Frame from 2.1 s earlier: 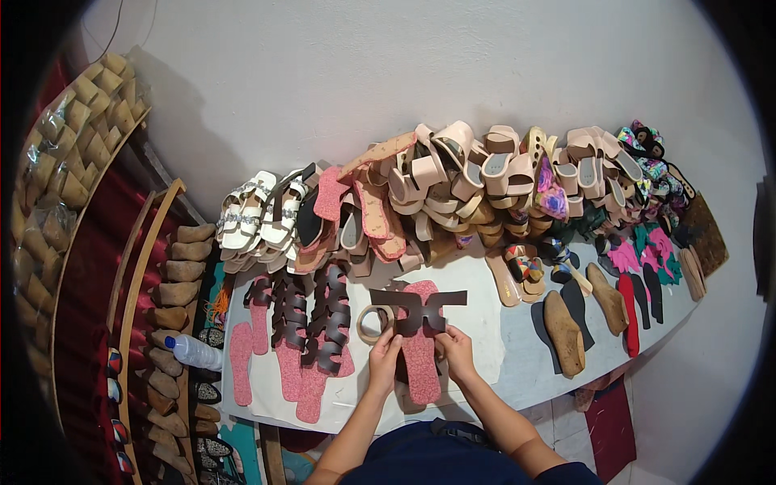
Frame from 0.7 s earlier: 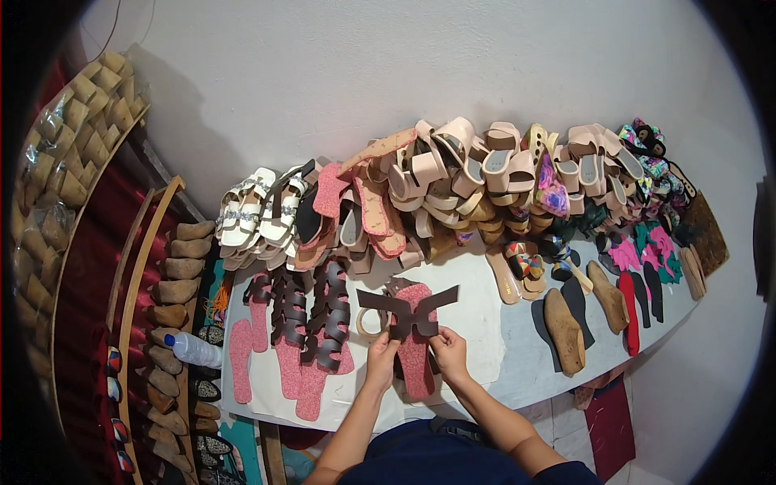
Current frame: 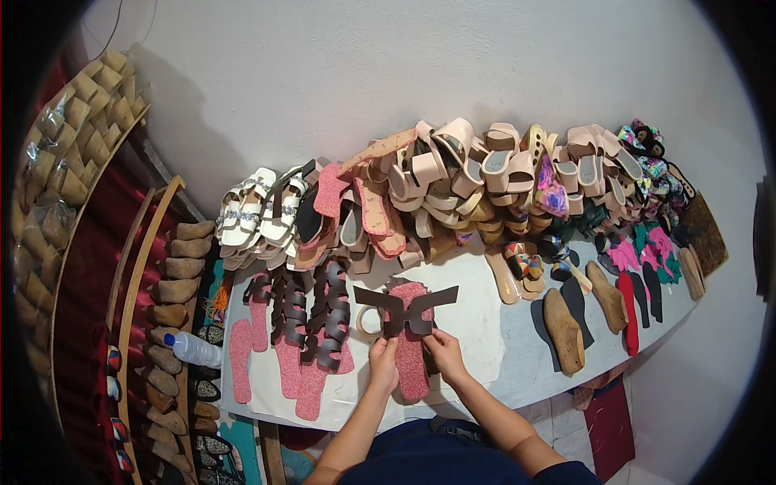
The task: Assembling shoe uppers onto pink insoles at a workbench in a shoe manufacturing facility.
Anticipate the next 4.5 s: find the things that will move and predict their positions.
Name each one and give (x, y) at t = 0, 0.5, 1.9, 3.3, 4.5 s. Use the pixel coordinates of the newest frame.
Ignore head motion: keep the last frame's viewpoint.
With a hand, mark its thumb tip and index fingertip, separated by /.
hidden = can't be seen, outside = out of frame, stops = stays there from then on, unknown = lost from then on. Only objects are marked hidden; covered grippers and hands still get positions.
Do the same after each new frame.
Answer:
dark brown H-shaped upper: (407, 310) (407, 311) (443, 300) (409, 314) (403, 326)
left hand: (395, 337)/(399, 331) (399, 338)/(403, 330) (395, 340)/(390, 329) (399, 344)/(397, 331) (411, 351)/(409, 338)
right hand: (425, 337)/(421, 332) (425, 336)/(420, 335) (435, 309)/(455, 290) (423, 329)/(418, 325) (424, 323)/(429, 314)

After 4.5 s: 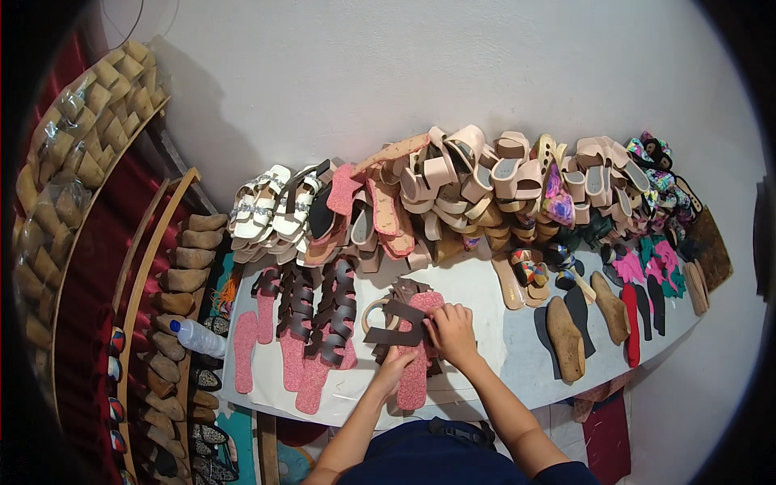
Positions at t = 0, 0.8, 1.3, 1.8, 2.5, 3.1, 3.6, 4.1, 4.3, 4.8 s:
pink insole: (416, 350) (413, 358) (408, 367) (409, 365) (409, 365) (408, 362) (405, 345) (412, 347) stops
dark brown H-shaped upper: (407, 325) (412, 335) (416, 344) (416, 343) (418, 343) (412, 339) (407, 329) stops
left hand: (414, 349)/(413, 337) (414, 346)/(419, 352) (417, 349)/(419, 360) (416, 348)/(418, 361) (419, 349)/(420, 362) (407, 345)/(420, 352) (391, 333)/(410, 336) stops
right hand: (429, 322)/(434, 314) (422, 323)/(414, 308) (410, 327)/(415, 320) (409, 327)/(417, 322) (407, 329)/(419, 325) (415, 316)/(412, 306) (444, 315)/(439, 309) (439, 318)/(432, 308) (432, 325)/(428, 311) (431, 323)/(434, 303)

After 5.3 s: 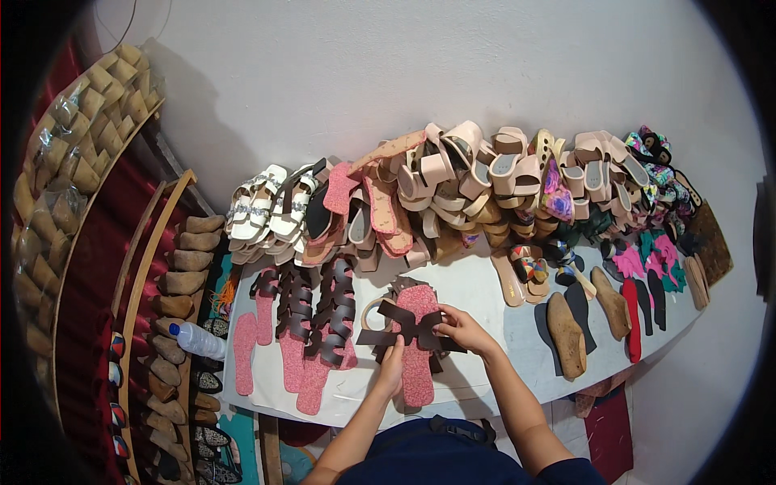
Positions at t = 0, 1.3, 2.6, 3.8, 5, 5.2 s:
pink insole: (416, 346) (427, 344) (420, 348) (431, 336) (417, 340) (411, 337)
dark brown H-shaped upper: (415, 329) (421, 333) (415, 331) (428, 315) (414, 324) (408, 321)
left hand: (399, 336)/(416, 336) (402, 329)/(405, 322) (399, 335)/(390, 307) (405, 343)/(403, 325) (402, 346)/(384, 325) (398, 343)/(380, 326)
right hand: (435, 328)/(431, 306) (444, 324)/(436, 306) (434, 323)/(429, 307) (447, 310)/(443, 297) (437, 321)/(437, 303) (439, 337)/(439, 308)

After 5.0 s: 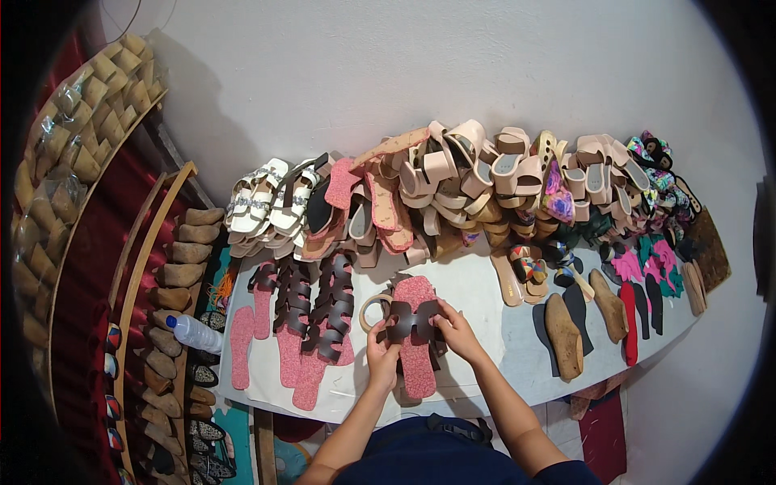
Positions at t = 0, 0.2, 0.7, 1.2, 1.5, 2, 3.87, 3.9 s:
pink insole: (415, 337) (409, 334) (411, 330) (419, 333) (420, 333) (418, 336) (268, 332) (269, 332)
dark brown H-shaped upper: (412, 321) (406, 318) (406, 312) (414, 319) (417, 322) (414, 318) (257, 308) (257, 308)
left hand: (399, 343)/(382, 322) (395, 340)/(378, 323) (398, 335)/(381, 321) (406, 341)/(390, 324) (407, 345)/(389, 326) (402, 343)/(386, 324) (261, 328)/(268, 328) (260, 327)/(268, 327)
right hand: (435, 319)/(435, 301) (437, 335)/(438, 306) (433, 329)/(431, 311) (430, 327)/(441, 313) (431, 328)/(448, 318) (426, 333)/(424, 320) (280, 340)/(283, 343) (280, 339)/(284, 342)

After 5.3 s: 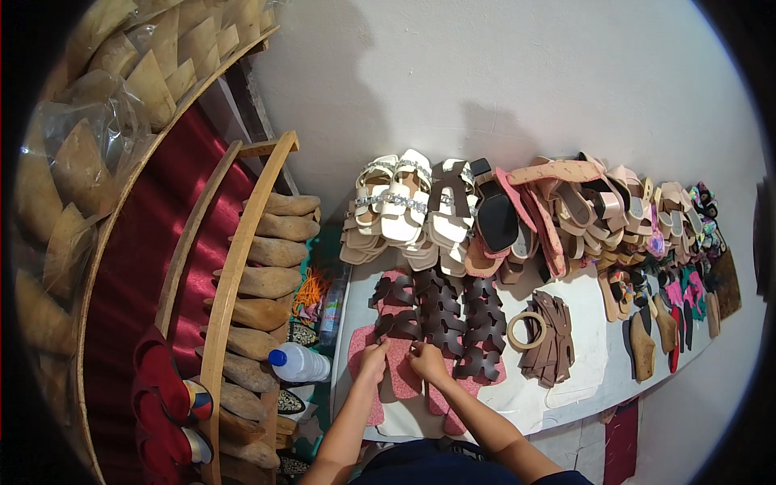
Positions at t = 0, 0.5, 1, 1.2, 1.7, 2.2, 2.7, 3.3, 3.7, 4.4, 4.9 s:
pink insole: (361, 364) (361, 364) (366, 374) (365, 374) (354, 387) (405, 377) (475, 362) (535, 349) (543, 346) (555, 346) (558, 357)
dark brown H-shaped upper: hidden hidden hidden hidden hidden hidden hidden (554, 339) (549, 337) (569, 337) (578, 319)
left hand: (387, 339)/(386, 347) (386, 326)/(389, 341) (379, 353)/(366, 352) (375, 368)/(353, 351) (367, 387)/(334, 367) (410, 377)/(376, 355) (463, 366)/(452, 346) (522, 352)/(524, 341) (530, 348)/(530, 340) (532, 338)/(548, 341) (531, 346)/(551, 349)
right hand: (407, 354)/(412, 345) (396, 379)/(400, 352) (400, 364)/(400, 349) (401, 363)/(400, 351) (401, 371)/(396, 358) (414, 362)/(416, 350) (485, 351)/(485, 339) (555, 341)/(563, 327) (553, 347)/(558, 332) (577, 336)/(575, 336) (593, 321)/(588, 319)

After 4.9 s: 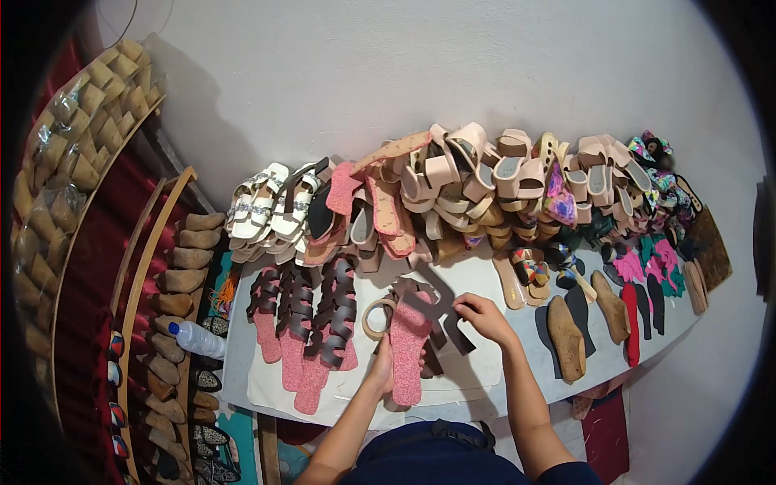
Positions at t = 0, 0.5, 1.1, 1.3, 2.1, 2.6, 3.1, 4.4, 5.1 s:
pink insole: (407, 347) (419, 353) (425, 368) (419, 362) (416, 343) (414, 342) (417, 341) (423, 346) (425, 347)
dark brown H-shaped upper: (438, 306) (426, 317) (440, 324) (437, 320) (416, 302) (406, 312) (412, 315) (415, 325) (417, 327)
left hand: (383, 333)/(418, 340) (391, 337)/(430, 344) (414, 344)/(439, 360) (400, 344)/(433, 358) (367, 341)/(421, 331) (379, 334)/(420, 333) (388, 333)/(425, 336) (397, 338)/(427, 342) (397, 342)/(408, 338)
right hand: (458, 308)/(455, 306) (446, 320)/(445, 315) (443, 307)/(447, 294) (443, 303)/(446, 300) (452, 318)/(455, 317) (447, 327)/(452, 327) (456, 331)/(460, 322) (441, 324)/(445, 302) (444, 323)/(443, 311)

